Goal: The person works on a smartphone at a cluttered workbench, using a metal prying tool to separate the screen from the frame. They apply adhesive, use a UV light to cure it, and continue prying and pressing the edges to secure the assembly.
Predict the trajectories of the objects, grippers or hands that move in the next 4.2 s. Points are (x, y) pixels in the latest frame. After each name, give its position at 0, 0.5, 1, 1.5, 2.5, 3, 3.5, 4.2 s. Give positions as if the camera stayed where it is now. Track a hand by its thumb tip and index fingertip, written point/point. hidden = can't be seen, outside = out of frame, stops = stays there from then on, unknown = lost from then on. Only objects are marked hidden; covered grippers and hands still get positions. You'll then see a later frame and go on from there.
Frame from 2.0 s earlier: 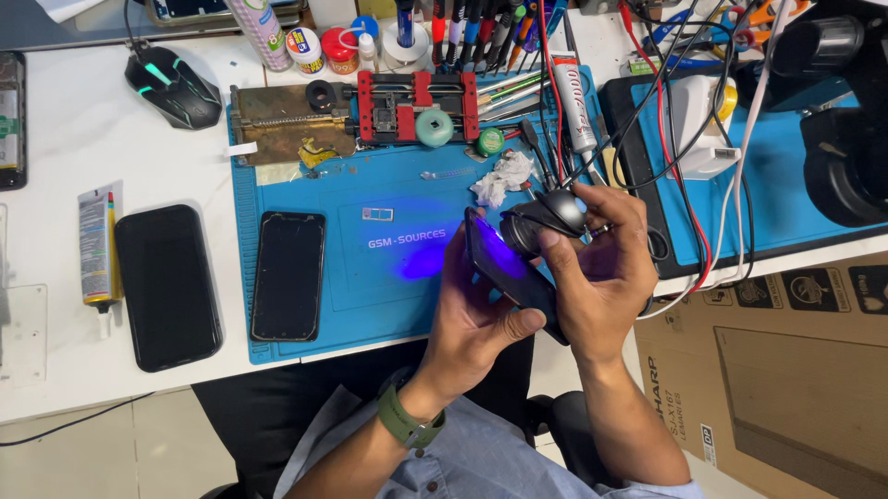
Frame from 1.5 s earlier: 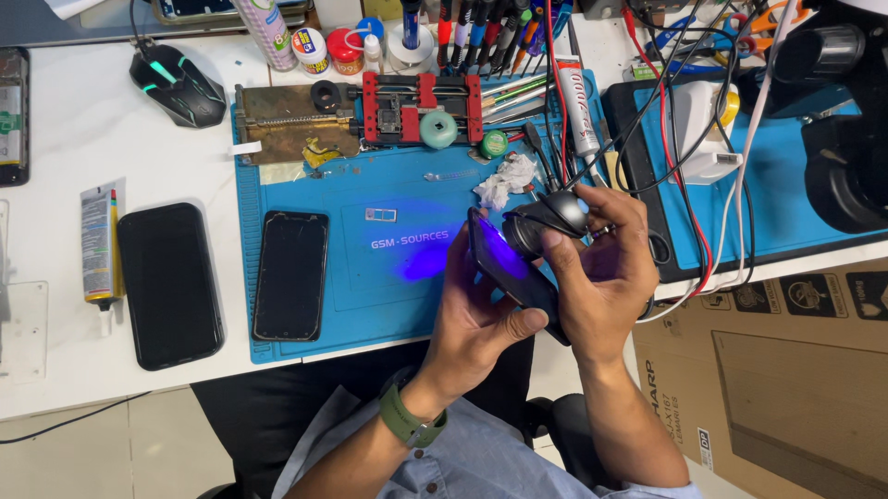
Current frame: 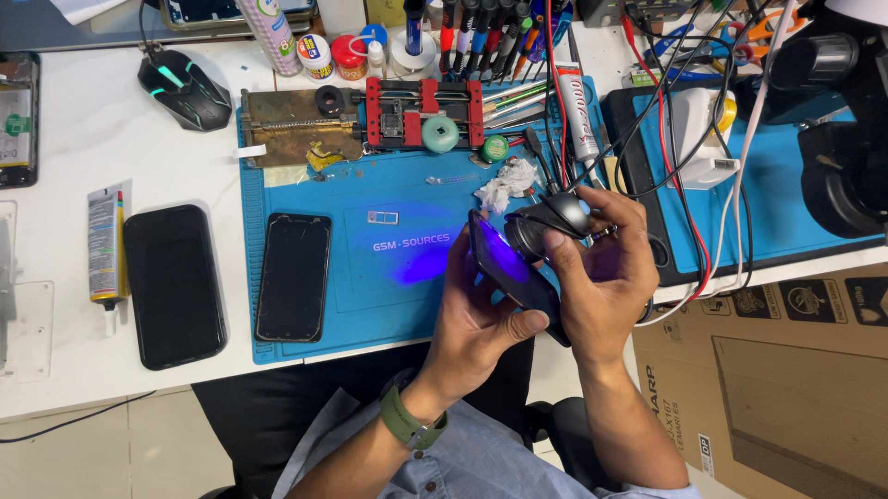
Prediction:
round gray UV lamp: (548, 225) (548, 226) (549, 225) (676, 51) (582, 59) stops
black phone back cover: (515, 276) (515, 277) (517, 275) (493, 281) (349, 344) (484, 262) (437, 288) (368, 377)
smartphone with cracked screen: (294, 277) (294, 277) (294, 277) (294, 277) (294, 277) (294, 273) (315, 298) (361, 366)
left hand: (538, 318)/(478, 221) (537, 317)/(477, 222) (541, 318)/(481, 219) (510, 318)/(462, 225) (342, 399)/(350, 289) (329, 289)/(270, 252) (332, 330)/(259, 247) (371, 453)/(313, 322)
right hand: (554, 229)/(584, 195) (554, 230)/(584, 195) (555, 230)/(586, 197) (673, 42)/(719, 16) (533, 183)/(533, 168) (497, 304)/(489, 248) (475, 331)/(460, 256) (406, 476)/(390, 386)

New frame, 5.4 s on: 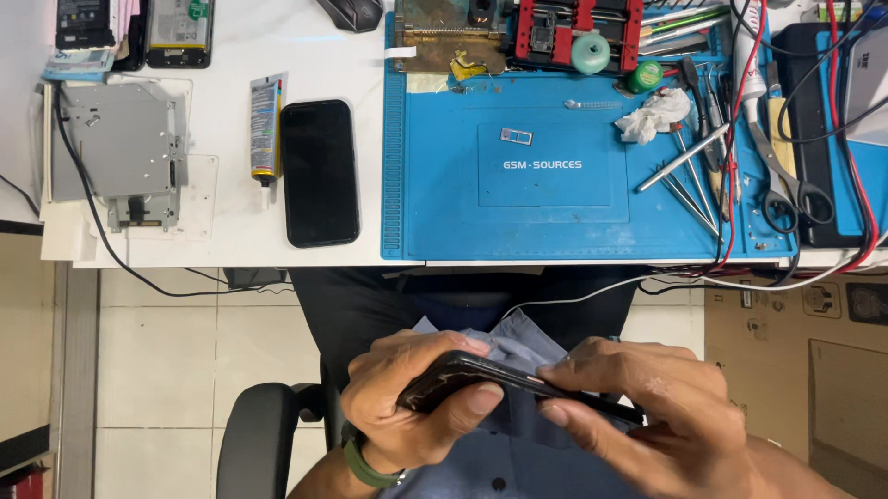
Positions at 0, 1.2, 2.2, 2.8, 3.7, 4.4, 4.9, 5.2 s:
black phone back cover: (524, 380) (522, 376) (514, 382) (493, 405) (477, 446) (475, 431) (477, 428) (479, 423)
smartphone with cracked screen: (493, 388) (487, 379) (479, 385) (478, 421) (472, 473) (474, 466) (478, 469) (483, 468)
left hand: (491, 383)/(467, 336) (500, 383)/(474, 335) (495, 390)/(473, 343) (466, 410)/(445, 349) (454, 451)/(432, 407) (466, 451)/(446, 397) (461, 446)/(437, 387) (465, 454)/(447, 409)
right hand: (544, 416)/(555, 368) (543, 410)/(561, 370) (533, 413)/(547, 375) (563, 449)/(530, 401) (552, 484)/(501, 462) (525, 452)/(508, 439) (517, 442)/(500, 438) (514, 437)/(505, 442)

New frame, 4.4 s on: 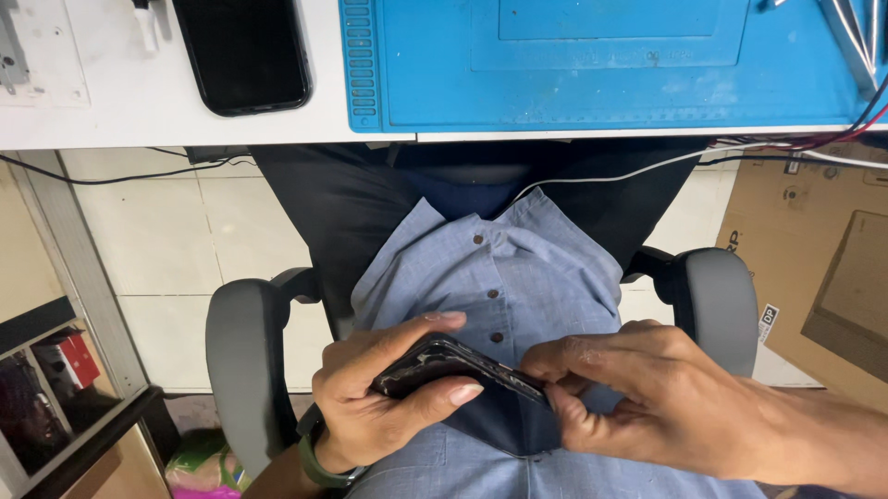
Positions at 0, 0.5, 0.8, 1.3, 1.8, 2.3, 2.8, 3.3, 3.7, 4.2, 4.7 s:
black phone back cover: (486, 363) (487, 354) (489, 346) (492, 363) (494, 358) (513, 320) (538, 82) (548, 56) (521, 7) outside outside
smartphone with cracked screen: (483, 402) (484, 402) (488, 400) (485, 405) (485, 403) (493, 360) (503, 98) (501, 70) (477, 26) (516, 25) (520, 46)
left hand: (474, 386)/(448, 320) (467, 375)/(436, 302) (471, 382)/(448, 329) (475, 419)/(456, 351) (476, 421)/(458, 357) (472, 370)/(455, 307) (572, 134)/outside (555, 99)/outside (535, 35)/outside (577, 99)/outside (565, 121)/outside
right hand: (550, 394)/(529, 374) (537, 371)/(517, 368) (533, 363)/(521, 370) (537, 370)/(556, 388) (542, 360)/(563, 378) (593, 371)/(519, 321) (579, 228)/(585, 117) (613, 157)/(603, 68) (581, 95)/(583, 22) (606, 17)/outside (620, 6)/outside

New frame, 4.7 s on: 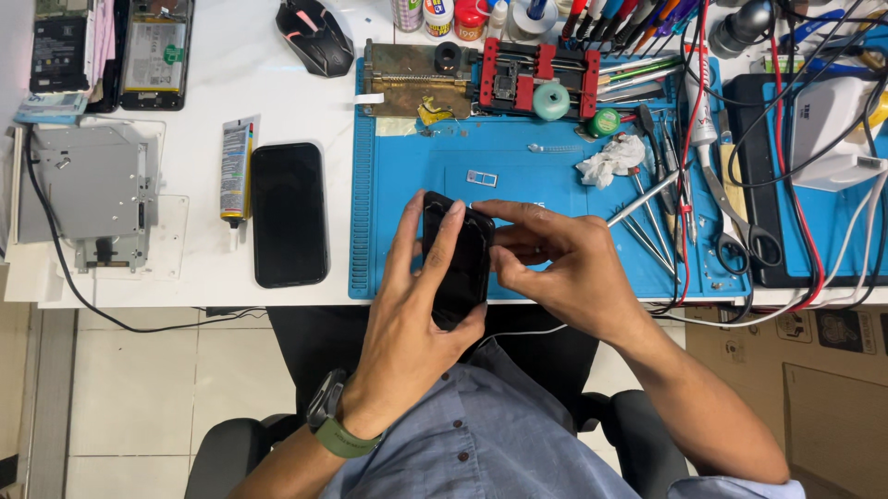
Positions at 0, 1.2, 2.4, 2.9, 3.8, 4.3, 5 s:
black phone back cover: (483, 247) (526, 280) (497, 238) (506, 247) stops
smartphone with cracked screen: (455, 263) (401, 219) (390, 226) stops
silver precision knife: (642, 198) (642, 198) (677, 336) (571, 354) (562, 343) (555, 333) (564, 328)
left hand: (479, 306)/(460, 208) (439, 252)/(407, 185) (457, 268)/(482, 237) (499, 257)/(501, 252) (499, 260)/(503, 252) (498, 259)/(504, 253) (494, 267)/(507, 256)
right hand: (496, 254)/(478, 206) (527, 210)/(506, 197) (693, 324)/(683, 307) (549, 351)/(550, 321) (534, 329)/(538, 307) (527, 314)/(531, 298) (536, 309)/(537, 294)

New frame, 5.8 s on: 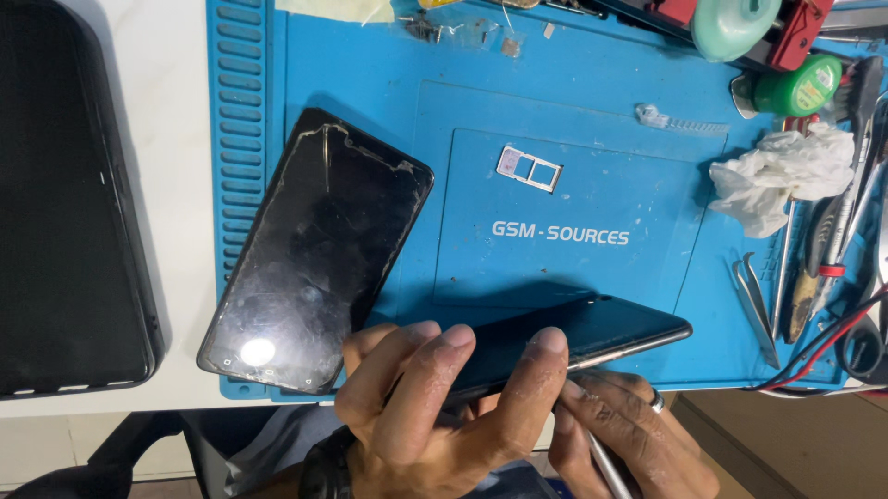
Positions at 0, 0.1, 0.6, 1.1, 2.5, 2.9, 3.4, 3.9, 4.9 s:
black phone back cover: (562, 340) (562, 340) (561, 337) (561, 336) (561, 339) (561, 340) (558, 340) (559, 339) outside
silver precision knife: (604, 459) (603, 459) (624, 447) (627, 451) (615, 449) (611, 451) (609, 454) (632, 450) (838, 464)
left hand: (511, 386)/(562, 355) (520, 383)/(562, 356) (519, 374)/(561, 352) (533, 354)/(556, 345) (553, 360)/(560, 356) (554, 362)/(560, 353) (554, 360)/(560, 349) (554, 358)/(558, 350) outside
right hand: (562, 410)/(566, 385) (560, 411)/(567, 385) (579, 403)/(584, 378) (584, 405)/(583, 377) (575, 400)/(576, 380) (572, 405)/(575, 383) (566, 412)/(570, 385) (577, 403)/(582, 378) (825, 395)/(856, 409)

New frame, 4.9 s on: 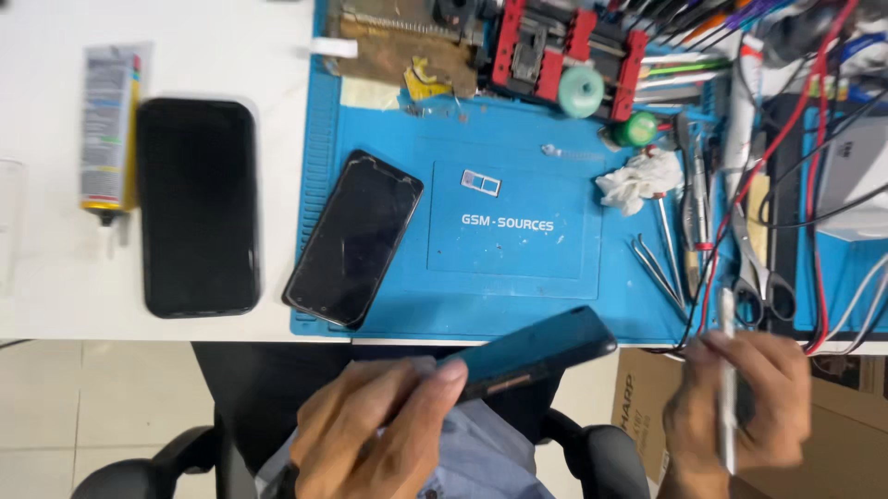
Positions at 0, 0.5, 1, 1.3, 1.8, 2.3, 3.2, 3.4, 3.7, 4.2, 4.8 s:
black phone back cover: (524, 355) outside (646, 361) (606, 368) outside outside outside outside outside outside outside
smartphone with cracked screen: (354, 240) (354, 240) (364, 236) (412, 300) outside outside outside outside outside outside outside
silver precision knife: (727, 381) (724, 282) stops
left hand: (434, 367)/(457, 368) outside (400, 261)/(346, 198) (438, 324)/(390, 222) outside outside outside outside outside outside outside
right hand: (710, 334)/(728, 339) (735, 342)/(730, 286) (663, 411)/(647, 322) (628, 468)/(629, 365) outside outside outside outside outside outside outside

